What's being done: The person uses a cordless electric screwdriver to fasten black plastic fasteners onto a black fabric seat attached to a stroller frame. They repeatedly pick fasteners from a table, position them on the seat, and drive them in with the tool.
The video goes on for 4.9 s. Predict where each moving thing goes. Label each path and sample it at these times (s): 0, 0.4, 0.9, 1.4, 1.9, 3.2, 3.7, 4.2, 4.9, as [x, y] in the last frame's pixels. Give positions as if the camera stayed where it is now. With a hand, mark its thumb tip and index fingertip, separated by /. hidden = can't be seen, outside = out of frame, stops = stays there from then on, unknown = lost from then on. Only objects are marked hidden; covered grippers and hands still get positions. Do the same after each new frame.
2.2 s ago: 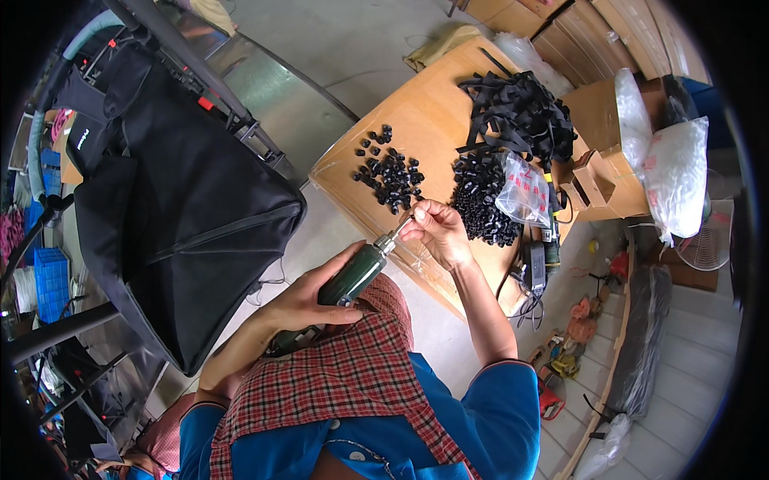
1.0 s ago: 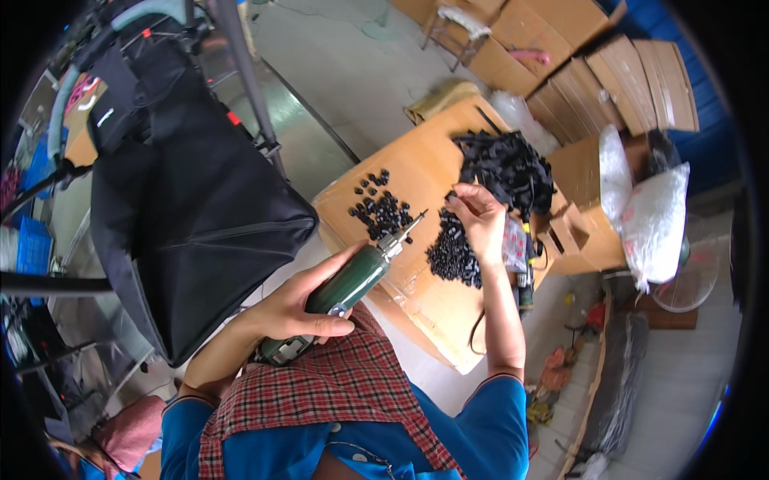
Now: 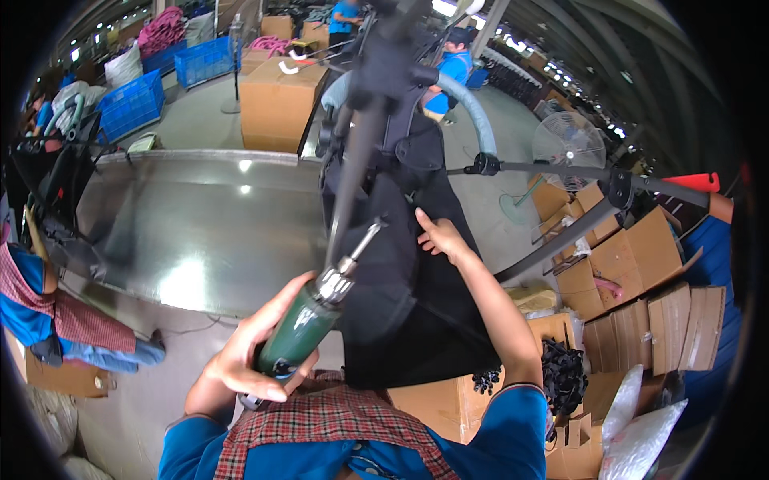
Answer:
green electric screwdriver: [300, 330] [236, 283] [244, 281] [287, 242] [306, 237] [465, 415] [469, 422] [464, 422] [470, 417]
stroller with black fabric seat: [402, 216] [390, 190] [366, 189] [382, 187] [396, 187] [402, 237] stops
black plastic fastener: [381, 223] [292, 167] [301, 158] [358, 111] [377, 98] hidden hidden hidden hidden
left hand: [288, 397]/[312, 273] [215, 346]/[248, 230] [236, 339]/[260, 226] [302, 308]/[296, 181] [322, 297]/[314, 171] [462, 440]/[474, 394] [467, 447]/[485, 402] [463, 448]/[477, 402] [477, 438]/[492, 392]
right hand: [414, 213]/[422, 225] [440, 90]/[433, 88] [379, 104]/[371, 71] [390, 102]/[389, 76] [404, 125]/[385, 88] [485, 405]/[487, 404] [506, 402]/[502, 397] [498, 402]/[491, 400] [501, 389]/[508, 387]

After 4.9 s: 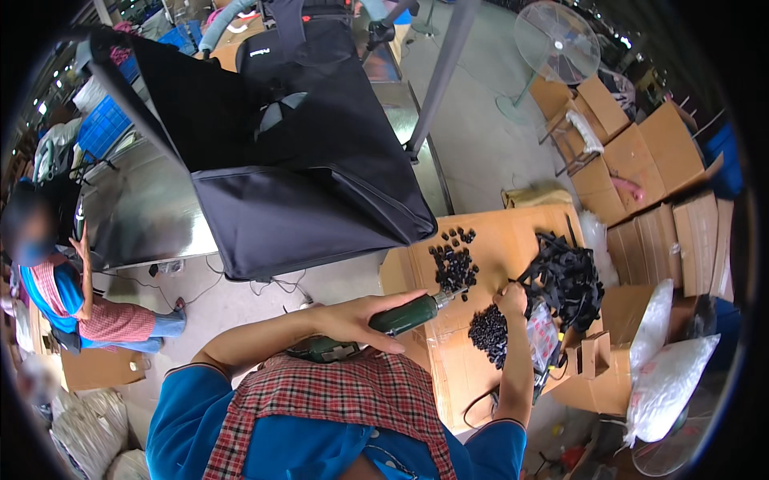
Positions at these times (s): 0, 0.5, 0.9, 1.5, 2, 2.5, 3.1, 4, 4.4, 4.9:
green electric screwdriver: [392, 320] [388, 293] [364, 280] [207, 272] [120, 278] [135, 215] [204, 134] [196, 207] [188, 254] [191, 270]
stroller with black fabric seat: [300, 126] [300, 126] [300, 126] [259, 92] [207, 109] [98, 174] [90, 187] stops
stroller with black fabric seat: [113, 34] [113, 34] [113, 34] [113, 34] [113, 34] [113, 34] outside [245, 62] [220, 102] [280, 98]
black plastic fastener: hidden [492, 202] [462, 187] [241, 126] [105, 137] [188, 102] [232, 91] [256, 132] [236, 169] [221, 178]
left hand: [401, 351]/[428, 288] [389, 342]/[417, 243] [367, 334]/[389, 221] [205, 341]/[239, 203] [113, 334]/[133, 208] [116, 254]/[151, 177] [177, 151]/[209, 125] [164, 230]/[226, 176] [159, 287]/[214, 215] [168, 304]/[207, 228]
right hand: [496, 296]/[503, 293] [492, 214]/[498, 194] [463, 207]/[466, 183] [434, 107]/[400, 102] [259, 104]/[275, 97] [218, 163]/[214, 156] [309, 59]/[323, 57] [306, 188]/[309, 184] [293, 225]/[309, 216] [221, 130]/[244, 138]

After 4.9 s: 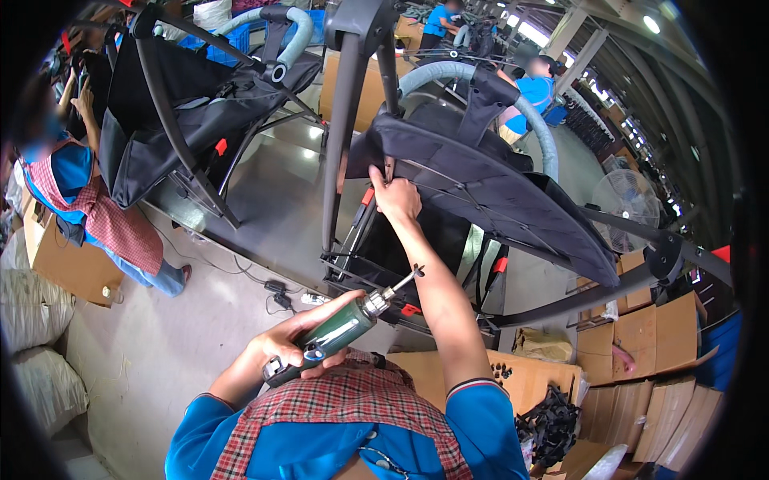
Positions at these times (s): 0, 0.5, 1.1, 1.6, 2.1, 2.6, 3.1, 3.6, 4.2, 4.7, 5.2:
green electric screwdriver: [333, 335] [330, 312] [359, 252] [355, 256] [356, 255] [357, 258] [359, 257] [342, 246] [349, 247] [346, 279] [339, 271]
stroller with black fabric seat: [463, 204] [461, 195] [460, 195] [450, 199] [449, 194] [450, 192] [447, 192] [448, 191] [448, 197] [450, 197] [457, 198]
black plastic fastener: [418, 271] [405, 243] [381, 190] hidden hidden hidden hidden hidden hidden hidden hidden
left hand: [297, 362]/[356, 294] [309, 335]/[350, 270] [382, 268]/[354, 219] [381, 273]/[351, 225] [381, 273]/[351, 222] [384, 276]/[352, 223] [381, 275]/[350, 220] [362, 257]/[341, 210] [356, 252]/[347, 213] [361, 305]/[351, 243] [352, 298]/[343, 237]
right hand: [372, 176]/[383, 196] [378, 186]/[386, 196] [384, 191]/[385, 193] [385, 192]/[383, 192] [383, 195]/[382, 188] [383, 195]/[382, 190] [381, 194]/[382, 187] [361, 183]/[360, 184] [363, 190]/[365, 189] [385, 191]/[387, 190] [395, 282]/[406, 280]

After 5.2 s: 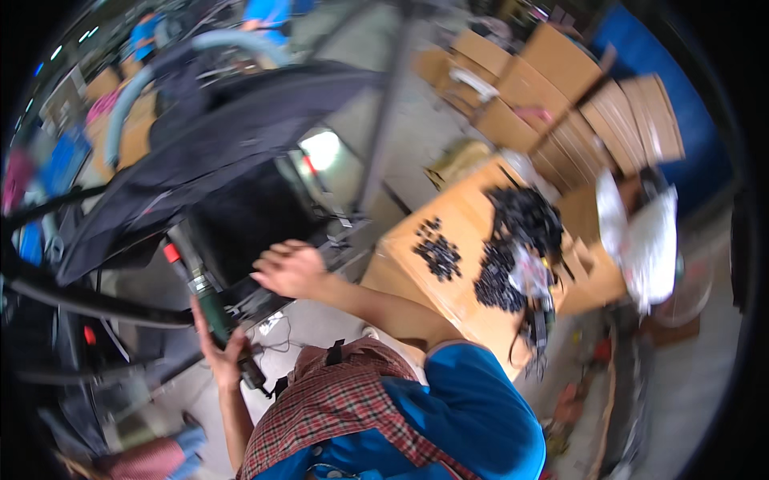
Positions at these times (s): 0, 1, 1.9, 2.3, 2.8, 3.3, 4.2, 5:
green electric screwdriver: [216, 320] [404, 312] [440, 306] [441, 310] [429, 314] [419, 305] [282, 306] [276, 264]
black plastic fastener: hidden hidden hidden hidden hidden [459, 244] [300, 210] [282, 173]
left hand: [243, 328]/[194, 296] [423, 335]/[398, 286] [463, 327]/[440, 280] [461, 332]/[439, 286] [448, 336]/[429, 288] [436, 331]/[419, 275] [298, 342]/[277, 262] [300, 284]/[260, 229]
right hand: [259, 278]/[265, 266] [472, 259]/[472, 253] [462, 264]/[461, 256] [463, 269]/[459, 261] [490, 278]/[485, 272] [462, 249]/[462, 241] [338, 143]/[327, 138] [295, 145]/[292, 140]

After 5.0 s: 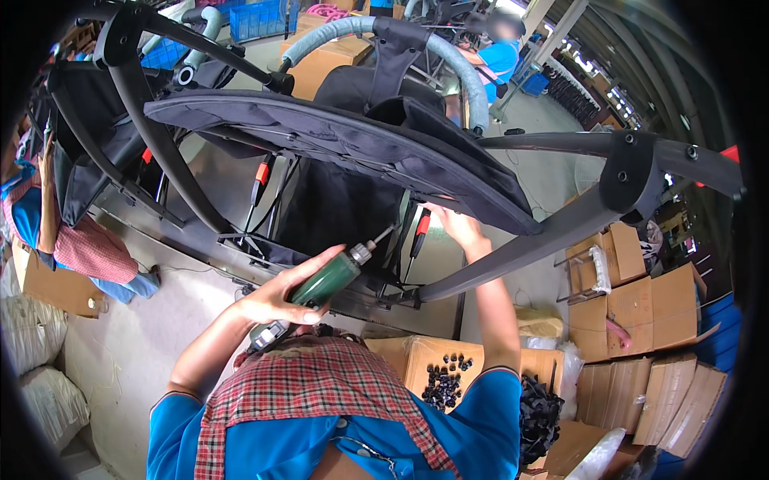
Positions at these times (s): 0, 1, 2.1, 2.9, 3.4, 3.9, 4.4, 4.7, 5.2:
green electric screwdriver: [321, 286] [374, 256] [375, 258] [378, 257] [391, 248] [400, 246] [200, 308] [185, 227] [266, 204]
stroller with black fabric seat: [361, 156] [362, 156] [357, 156] [361, 156] [368, 148] [369, 143] [380, 155] stops
black plastic fastener: [398, 224] [418, 204] hidden hidden hidden hidden hidden hidden hidden
left hand: [321, 322]/[338, 246] [393, 286]/[385, 224] [395, 280]/[387, 221] [396, 281]/[386, 221] [399, 276]/[394, 222] [408, 268]/[401, 213] [187, 347]/[213, 250] [192, 204]/[186, 178] [288, 175]/[293, 179]
right hand: [431, 202]/[432, 196] [413, 197]/[423, 188] [424, 204]/[425, 192] [424, 205]/[436, 188] [432, 201]/[432, 196] [438, 197]/[438, 190] [434, 199]/[442, 190] [438, 199]/[448, 188] [455, 218]/[450, 220]

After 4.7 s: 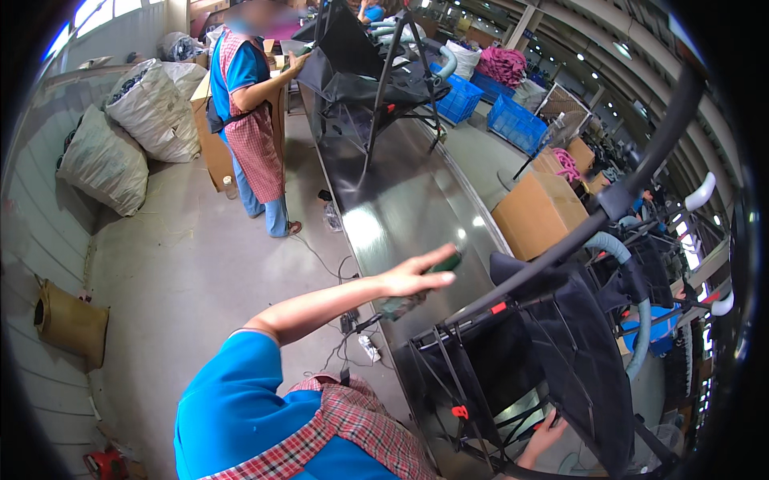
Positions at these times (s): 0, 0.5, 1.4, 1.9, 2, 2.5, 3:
green electric screwdriver: [421, 282] [463, 314] [460, 307] [418, 316] [408, 337] [362, 424] outside
stroller with black fabric seat: [559, 354] [563, 361] [557, 353] [514, 378] [499, 383] stops
left hand: [451, 281]/[451, 248] [500, 316]/[493, 316] [513, 314]/[498, 316] [497, 296]/[493, 286] [476, 305]/[476, 290] [365, 442]/[382, 426] outside
right hand: [554, 413]/[564, 410] [548, 432]/[541, 429] [554, 420]/[543, 421] [524, 461]/[519, 460] outside outside outside

